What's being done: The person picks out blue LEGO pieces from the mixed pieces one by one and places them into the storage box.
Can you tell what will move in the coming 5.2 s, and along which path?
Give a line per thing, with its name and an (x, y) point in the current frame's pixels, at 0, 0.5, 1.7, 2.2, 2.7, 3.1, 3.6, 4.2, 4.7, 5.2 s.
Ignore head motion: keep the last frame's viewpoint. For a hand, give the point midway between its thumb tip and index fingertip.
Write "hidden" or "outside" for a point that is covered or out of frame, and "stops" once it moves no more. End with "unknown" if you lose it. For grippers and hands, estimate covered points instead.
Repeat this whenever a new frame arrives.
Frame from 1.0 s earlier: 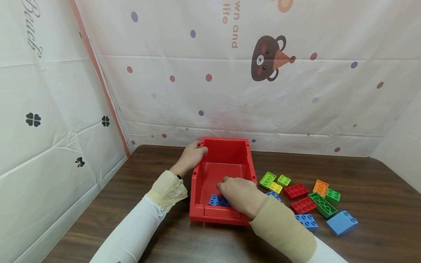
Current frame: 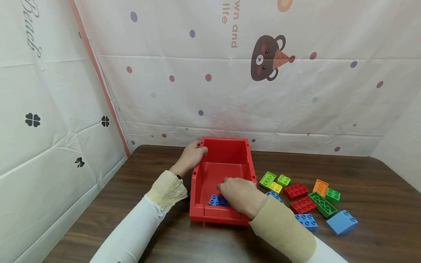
right hand: (227, 205) (227, 206) (225, 204) (227, 192) (235, 183) (246, 177) (254, 170) (263, 173) (265, 179) (273, 190)

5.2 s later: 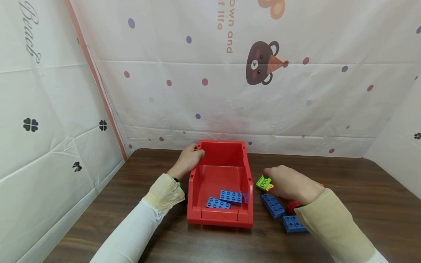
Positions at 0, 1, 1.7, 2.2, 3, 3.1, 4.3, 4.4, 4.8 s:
blue 2x4 LEGO brick: (273, 205) (273, 205) (273, 205) (273, 209) (268, 206) (267, 205) (266, 187) (267, 185) (265, 177)
right hand: (268, 191) (266, 197) (264, 203) (262, 205) (261, 205) (261, 204) (262, 187) (262, 184) (261, 179)

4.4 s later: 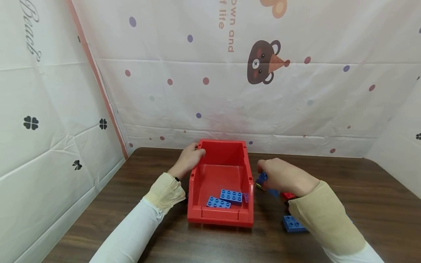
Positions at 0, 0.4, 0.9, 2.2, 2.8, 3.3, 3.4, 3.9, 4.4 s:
blue 2x4 LEGO brick: (268, 185) (265, 178) (264, 170) (241, 159) (233, 165) (230, 167) (230, 168) (228, 170) (227, 171)
right hand: (262, 184) (261, 179) (260, 169) (236, 157) (227, 163) (224, 167) (224, 168) (223, 171) (222, 172)

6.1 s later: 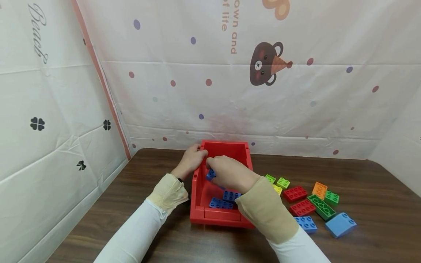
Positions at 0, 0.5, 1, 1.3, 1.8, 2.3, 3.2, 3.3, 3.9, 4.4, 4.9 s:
blue 2x4 LEGO brick: (216, 179) (215, 181) (215, 183) (214, 183) (214, 181) (214, 183) (213, 190) stops
right hand: (211, 178) (210, 180) (210, 181) (209, 182) (209, 179) (208, 182) (209, 185) (209, 185) (214, 179) (219, 175) (229, 176)

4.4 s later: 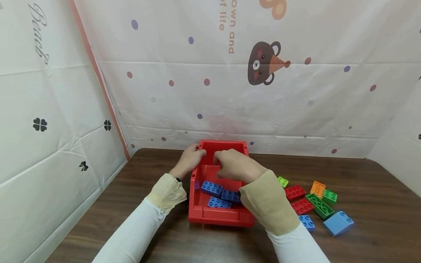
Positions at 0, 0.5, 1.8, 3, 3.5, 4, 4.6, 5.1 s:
blue 2x4 LEGO brick: (306, 223) (306, 223) (306, 223) (306, 223) (306, 223) (306, 223) (306, 223) (296, 225)
right hand: (216, 173) (227, 174) (251, 176) (271, 205) (280, 215) (286, 223) (299, 228) (298, 231)

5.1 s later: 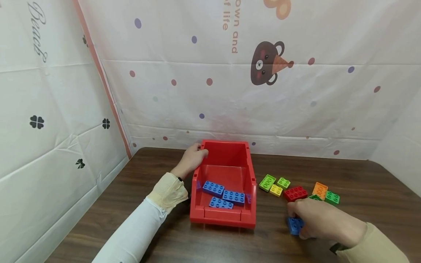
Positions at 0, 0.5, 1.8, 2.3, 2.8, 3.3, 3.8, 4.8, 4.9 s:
blue 2x4 LEGO brick: (298, 226) (295, 225) (290, 224) (286, 217) (281, 211) (276, 201) (273, 195) (261, 176) (259, 174)
right hand: (300, 232) (296, 231) (290, 230) (284, 223) (278, 219) (274, 210) (270, 202) (256, 183) (254, 181)

